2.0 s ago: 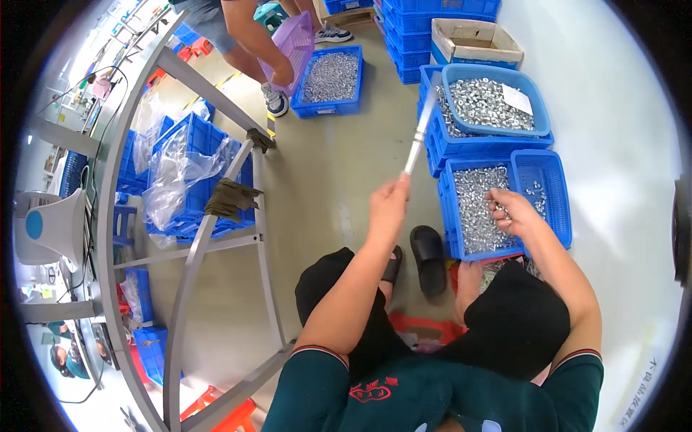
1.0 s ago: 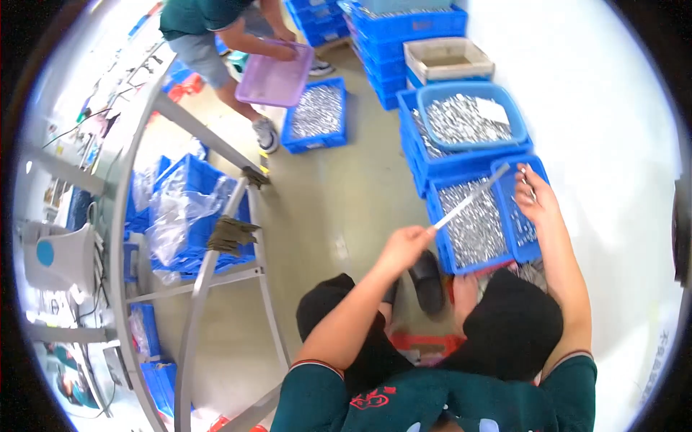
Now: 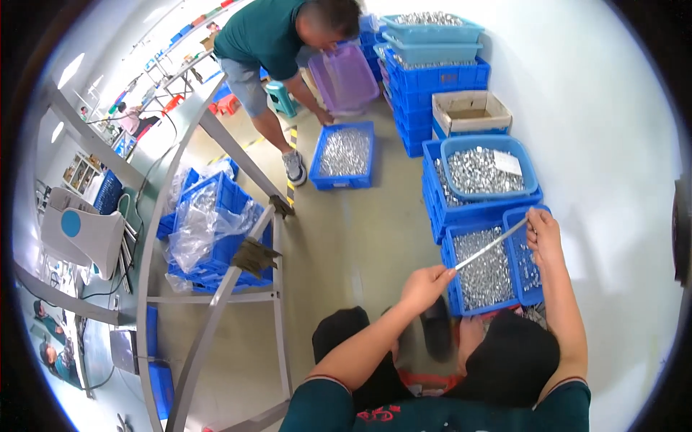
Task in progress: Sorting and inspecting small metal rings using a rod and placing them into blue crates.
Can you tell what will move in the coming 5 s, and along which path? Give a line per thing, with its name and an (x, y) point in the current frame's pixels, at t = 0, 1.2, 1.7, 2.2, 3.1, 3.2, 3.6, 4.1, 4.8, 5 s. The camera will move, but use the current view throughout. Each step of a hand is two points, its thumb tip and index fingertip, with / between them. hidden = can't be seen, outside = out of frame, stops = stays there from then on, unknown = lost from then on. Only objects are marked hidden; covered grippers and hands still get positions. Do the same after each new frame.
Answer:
long metal rod: (490, 245) (486, 236) (496, 248) (487, 220) (483, 240) (482, 242) (480, 233) (489, 251) (494, 242) (493, 242)
handful of small metal rings: hidden (536, 223) (549, 237) (516, 218) (515, 250) (518, 250) (520, 242) (540, 238) (543, 230) (542, 225)
left hand: (453, 272)/(443, 284) (444, 262)/(435, 277) (451, 274)/(440, 289) (450, 254)/(441, 270) (449, 266)/(438, 283) (447, 268)/(436, 285) (445, 257)/(435, 275) (446, 277)/(435, 292) (451, 271)/(441, 284) (450, 269)/(441, 278)
right hand: (531, 210)/(529, 219) (537, 200)/(529, 205) (545, 207)/(536, 209) (508, 199)/(505, 208) (507, 234)/(502, 234) (510, 233)/(505, 232) (510, 223)/(504, 224) (540, 211)/(532, 219) (547, 203)/(541, 213) (545, 201)/(539, 211)

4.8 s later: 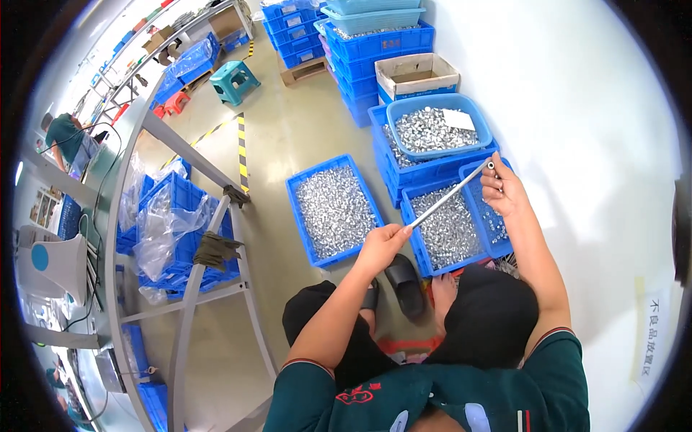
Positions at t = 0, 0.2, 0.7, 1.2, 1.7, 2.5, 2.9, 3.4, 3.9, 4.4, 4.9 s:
long metal rod: (448, 197) (447, 196) (445, 193) (438, 185) (446, 198) (448, 190) (449, 187) (440, 179) (449, 194) (446, 195) (443, 181)
handful of small metal rings: (496, 179) (495, 175) (489, 173) (493, 181) (488, 175) (494, 172) (489, 171) (483, 187) (493, 179) (495, 179) (480, 186)
left hand: (409, 229)/(402, 243) (408, 228)/(400, 239) (407, 221)/(400, 235) (404, 217)/(397, 233) (407, 226)/(398, 238) (409, 221)/(401, 235) (411, 221)/(405, 237) (410, 213)/(404, 228) (411, 222)/(402, 235) (409, 219)/(401, 235) (412, 212)/(406, 230)
right hand: (497, 154)/(492, 164) (495, 152)/(490, 163) (482, 154)/(476, 164) (482, 165)/(476, 163) (490, 149)/(485, 167) (487, 154)/(482, 160) (488, 150)/(478, 153) (474, 171)/(468, 173) (492, 155)/(480, 163) (487, 159)/(485, 164) (471, 169)/(466, 169)

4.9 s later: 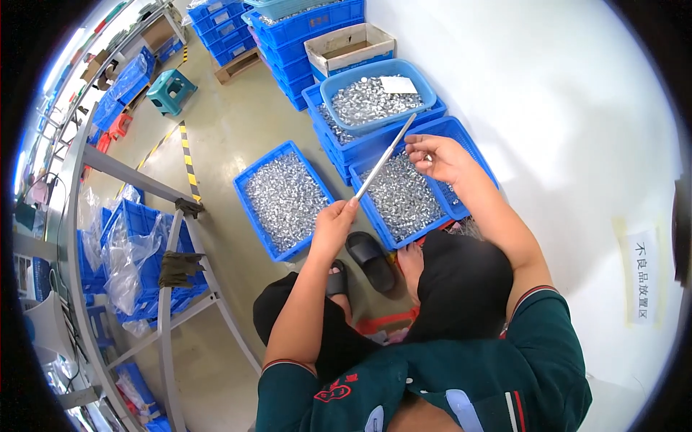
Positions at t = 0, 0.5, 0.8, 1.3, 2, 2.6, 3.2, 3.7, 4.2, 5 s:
long metal rod: (384, 160) (384, 167) (384, 168) (388, 175) (380, 162) (377, 165) (386, 169) (385, 169) (377, 159) (390, 170)
handful of small metal rings: (427, 158) (424, 163) (429, 155) (442, 147) (424, 158) (417, 156) (429, 134) (430, 139) (417, 155) (444, 142)
right hand: (414, 141)/(408, 142) (418, 145)/(414, 150) (420, 139)/(413, 140) (427, 132)/(432, 136) (414, 146)/(406, 142) (412, 142)/(404, 144) (431, 119)/(423, 129) (424, 117)/(418, 130) (414, 140)/(403, 144) (434, 127)/(431, 127)

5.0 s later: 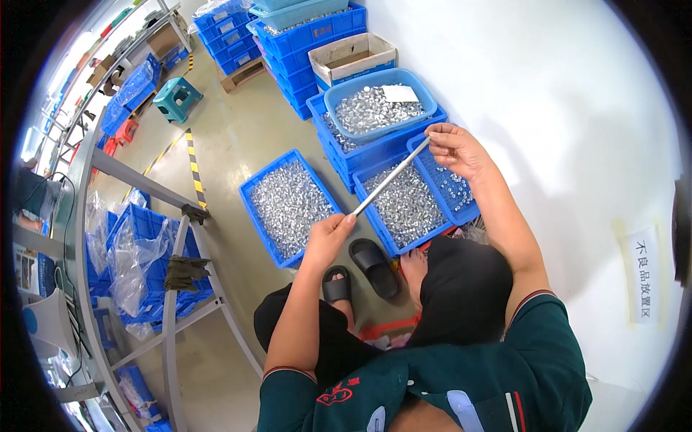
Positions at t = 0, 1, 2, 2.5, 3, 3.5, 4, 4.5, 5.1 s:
long metal rod: (391, 177) (389, 176) (391, 177) (374, 175) (386, 199) (384, 206) (391, 200) (373, 190) (378, 175)
handful of small metal rings: (443, 149) (433, 143) (431, 150) (420, 157) (434, 152) (432, 161) (432, 149) (427, 157) (424, 164)
left hand: (350, 217)/(346, 234) (351, 218)/(346, 235) (355, 219)/(351, 237) (351, 219)/(350, 233) (348, 239)/(341, 253) (344, 248)/(339, 258) (355, 241)/(354, 262) (349, 234)/(351, 247) (347, 219)/(346, 239)
right hand: (434, 135)/(431, 135) (434, 127)/(427, 140) (428, 127)/(415, 144) (425, 143)/(415, 144) (436, 129)/(429, 148) (432, 139)/(428, 158) (431, 127)/(424, 144) (418, 159)/(408, 165) (421, 148)/(414, 152)

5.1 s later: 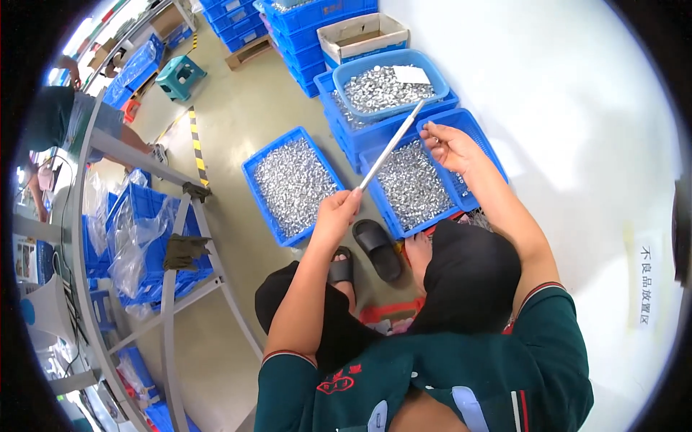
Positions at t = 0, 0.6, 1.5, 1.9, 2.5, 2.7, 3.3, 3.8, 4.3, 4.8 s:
long metal rod: (390, 147) (399, 155) (411, 157) (411, 155) (435, 150) (445, 151) (454, 166) (448, 164) (465, 166) (501, 213)
blue perforated plastic basket: (463, 160) (463, 160) (463, 160) (463, 160) (463, 160) (463, 160) (465, 154) (460, 151) (457, 150) (499, 206)
handful of small metal rings: (435, 140) (442, 120) (452, 122) (452, 119) hidden hidden hidden hidden hidden hidden
left hand: (358, 190)/(356, 210) (364, 193)/(361, 212) (371, 194)/(366, 213) (371, 191)/(366, 209) (413, 172)/(411, 195) (423, 154)/(426, 181) (436, 177)/(434, 194) (448, 174)/(448, 177) (442, 184)/(437, 187) (396, 187)/(395, 191)
right hand: (433, 124)/(425, 128) (439, 106)/(439, 112) (455, 107)/(453, 118) (447, 111)/(453, 116) (437, 183)/(435, 174) (434, 192)/(427, 183) (453, 153)/(449, 147) (480, 187)/(477, 196) (473, 183)/(473, 186) (516, 254)/(514, 251)

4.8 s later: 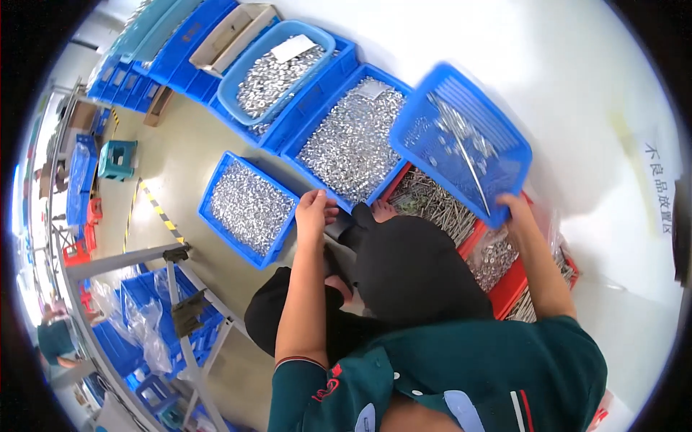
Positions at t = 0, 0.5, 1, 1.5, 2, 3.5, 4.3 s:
long metal rod: (464, 154) (473, 202) hidden hidden hidden hidden hidden
blue perforated plastic basket: (461, 144) (474, 190) (467, 165) stops
blue crate of metal rings: (249, 208) (249, 208) (249, 208) (261, 214) (267, 224) (341, 129) (351, 124)
left hand: (322, 189)/(327, 191) (255, 223)/(258, 222) (226, 274)/(228, 275) (246, 250)/(244, 253) (246, 259)/(241, 255) (271, 100)/(275, 92) (292, 91)/(291, 84)
right hand: (500, 198)/(497, 192) (496, 227)/(490, 225) (388, 156)/(385, 148) (263, 190)/(270, 181) (278, 199)/(281, 191) (389, 143)/(391, 149) (390, 141)/(390, 145)

